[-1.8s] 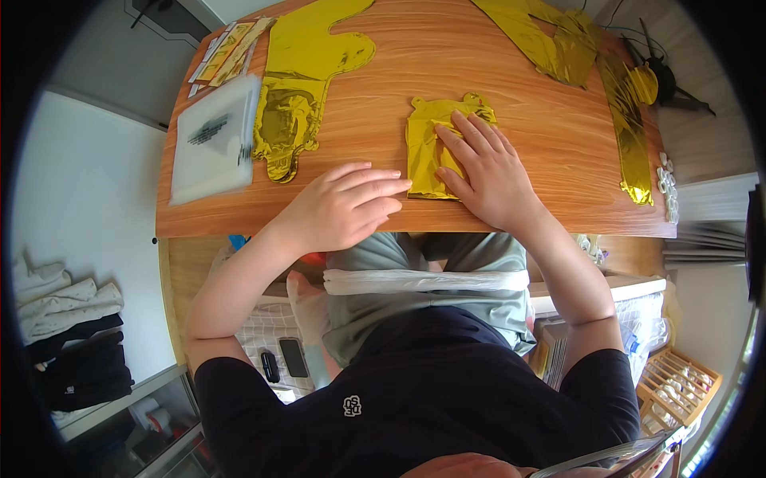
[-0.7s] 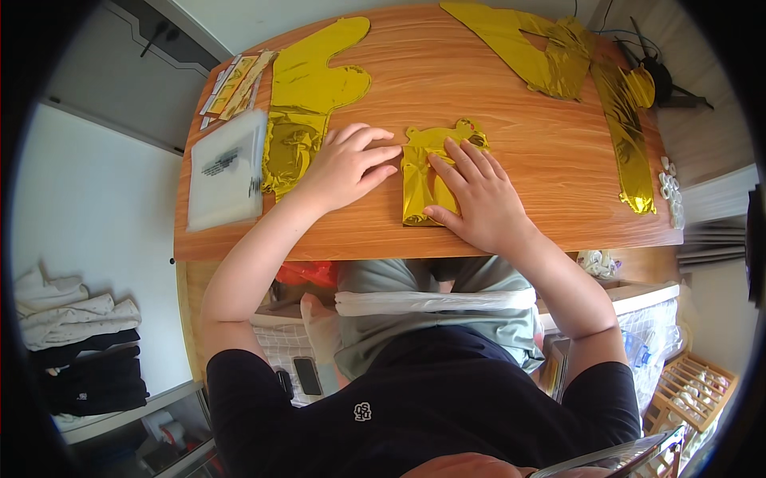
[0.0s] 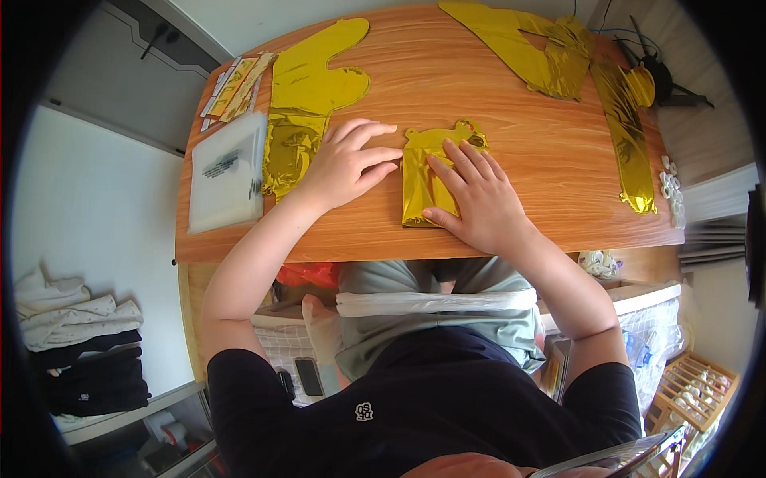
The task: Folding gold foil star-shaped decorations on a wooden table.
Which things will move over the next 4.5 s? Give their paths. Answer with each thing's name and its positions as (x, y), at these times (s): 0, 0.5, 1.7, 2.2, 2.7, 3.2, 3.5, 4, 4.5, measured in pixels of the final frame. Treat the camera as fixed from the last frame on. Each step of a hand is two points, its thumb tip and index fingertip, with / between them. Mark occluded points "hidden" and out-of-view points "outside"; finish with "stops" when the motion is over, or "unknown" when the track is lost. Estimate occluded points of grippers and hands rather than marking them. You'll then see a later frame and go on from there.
folded gold foil balloon: (443, 178) (444, 178) (441, 176) (449, 175) (452, 179) (461, 199) (466, 210) stops
left hand: (389, 167)/(396, 155) (406, 188)/(407, 150) (459, 220)/(455, 142) (454, 217)/(465, 158) (459, 196)/(456, 130) unknown
right hand: (428, 210)/(436, 155) (427, 210)/(437, 156) (437, 195)/(445, 145) (472, 264)/(473, 222) (463, 266)/(471, 223) (498, 294)/(498, 282) (483, 289)/(484, 273) (473, 280)/(480, 274) (474, 277)/(477, 277)

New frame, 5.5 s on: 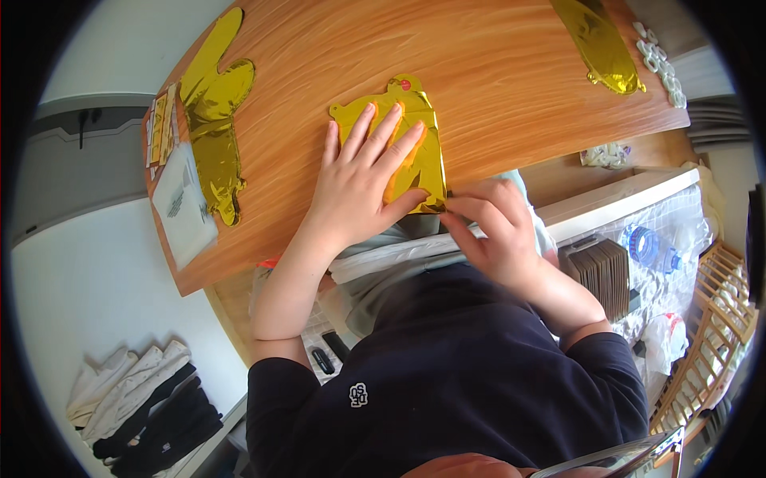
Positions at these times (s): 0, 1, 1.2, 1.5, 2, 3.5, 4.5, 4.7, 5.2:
folded gold foil balloon: (394, 152) (392, 140) (393, 139) (394, 138) (394, 137) (396, 137) (380, 142) stops
left hand: (423, 193)/(420, 126) (433, 167)/(406, 107) (435, 168)/(407, 108) unknown
right hand: (449, 211)/(455, 200) (433, 125)/(440, 95) (438, 126)/(437, 100) (427, 98)/(439, 71) (423, 96)/(439, 67) (430, 122)/(421, 88) (387, 128)/(390, 68) (431, 99)/(410, 60) (425, 146)/(398, 106)

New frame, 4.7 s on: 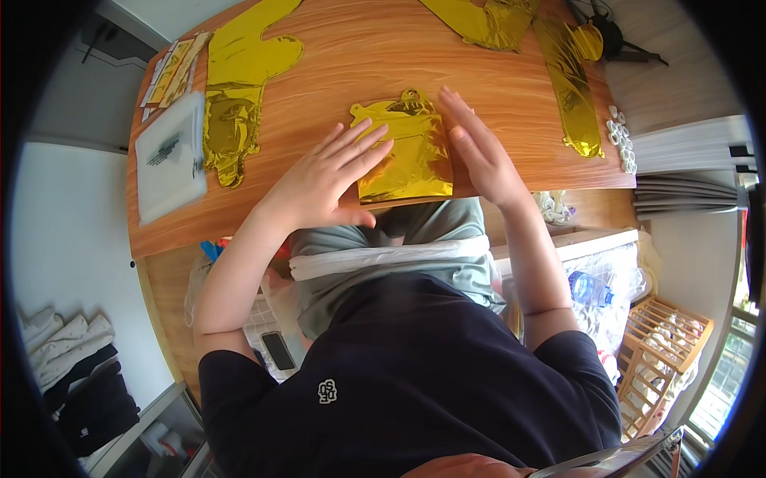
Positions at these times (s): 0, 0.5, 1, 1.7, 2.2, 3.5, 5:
folded gold foil balloon: (403, 151) (396, 153) (397, 194) (390, 160) (393, 164) (388, 166) (399, 162)
left hand: (374, 220)/(388, 140) (367, 221)/(389, 175) (359, 233)/(379, 210) (392, 136)/(400, 86) (390, 147)/(406, 101) (399, 157)/(411, 106) (410, 169)/(415, 105)
right hand: (457, 126)/(444, 93) (433, 162)/(422, 125) (442, 204)/(430, 190) (417, 137)/(428, 96) (441, 166)/(434, 146) (426, 161)/(421, 138) (450, 186)/(445, 163)

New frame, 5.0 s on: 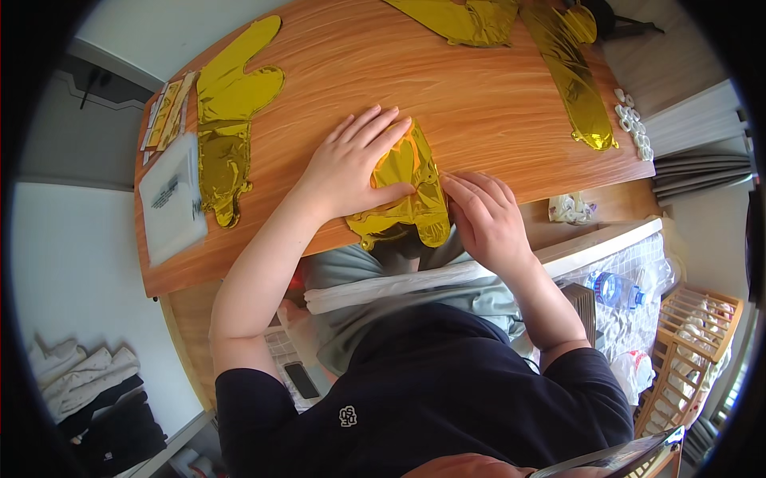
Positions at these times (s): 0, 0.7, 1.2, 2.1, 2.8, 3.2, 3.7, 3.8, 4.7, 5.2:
left hand: (410, 190)/(406, 121) (380, 190)/(394, 133) (392, 198)/(395, 134) (398, 199)/(401, 139) (387, 173)/(395, 122) (405, 152)/(419, 118) (412, 163)/(417, 118) (413, 162)/(418, 116) (414, 177)/(424, 128) (407, 173)/(425, 129)
right hand: (454, 205)/(443, 180) (439, 196)/(431, 177) (418, 127)/(421, 111) (446, 156)/(421, 145) (440, 155)/(422, 145) (439, 158)/(422, 146) (438, 159)/(425, 148) (437, 158)/(425, 149) (448, 162)/(426, 150) (451, 169)/(427, 158)

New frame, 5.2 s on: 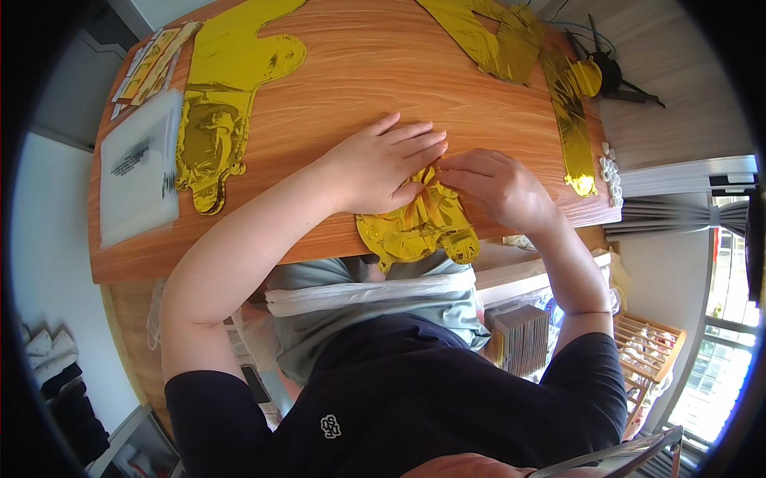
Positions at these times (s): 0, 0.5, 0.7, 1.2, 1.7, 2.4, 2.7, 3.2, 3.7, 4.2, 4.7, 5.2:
folded gold foil balloon: (413, 206) (411, 204) (410, 205) (410, 205) (409, 205) (408, 205) (408, 204) (403, 197) (404, 198) (400, 195) (400, 208) (409, 212)
left hand: (414, 185)/(441, 146) (417, 185)/(440, 147) (420, 187)/(438, 145) (418, 188)/(440, 146) (423, 199)/(441, 145) (419, 203)/(441, 144) (416, 200)/(440, 144) (405, 185)/(436, 141) (408, 177)/(435, 146) (381, 205)/(409, 168) (400, 231)/(403, 180) (410, 212)/(402, 169)
right hand: (464, 191)/(445, 177) (457, 179)/(446, 169) (456, 180)/(446, 171) (458, 187)/(445, 177) (458, 195)/(447, 185) (461, 214)/(446, 191) (462, 208)/(442, 192) (445, 192)/(440, 178) (435, 185)/(434, 168) (438, 187)/(433, 171) (435, 185)/(435, 170) (436, 214)/(431, 202)

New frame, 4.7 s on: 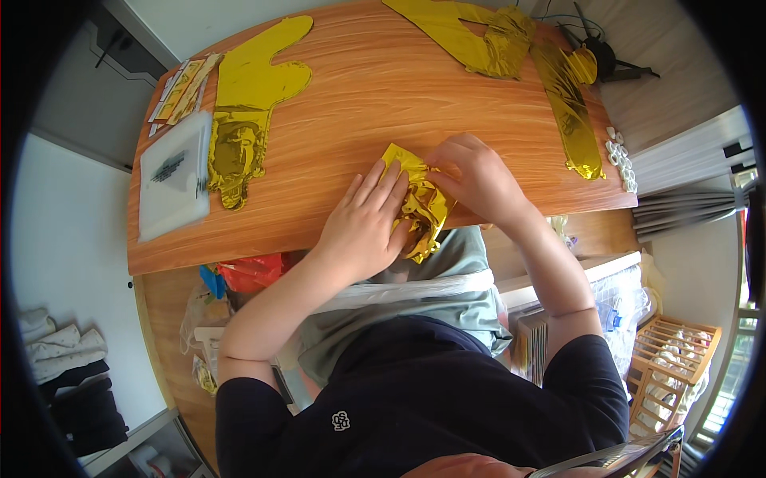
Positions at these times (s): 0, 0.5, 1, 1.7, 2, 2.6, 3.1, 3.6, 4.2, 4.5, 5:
left hand: (404, 223)/(404, 176) (409, 203)/(401, 165) (406, 198)/(427, 158) (402, 191)/(413, 149) (404, 193)/(414, 149) stops
right hand: (433, 178)/(431, 164) (435, 204)/(430, 193) (445, 207)/(451, 193) (452, 212)/(455, 191) (450, 210)/(453, 194) (451, 201)/(442, 191) (451, 200)/(447, 191) (460, 214)/(454, 206) stops

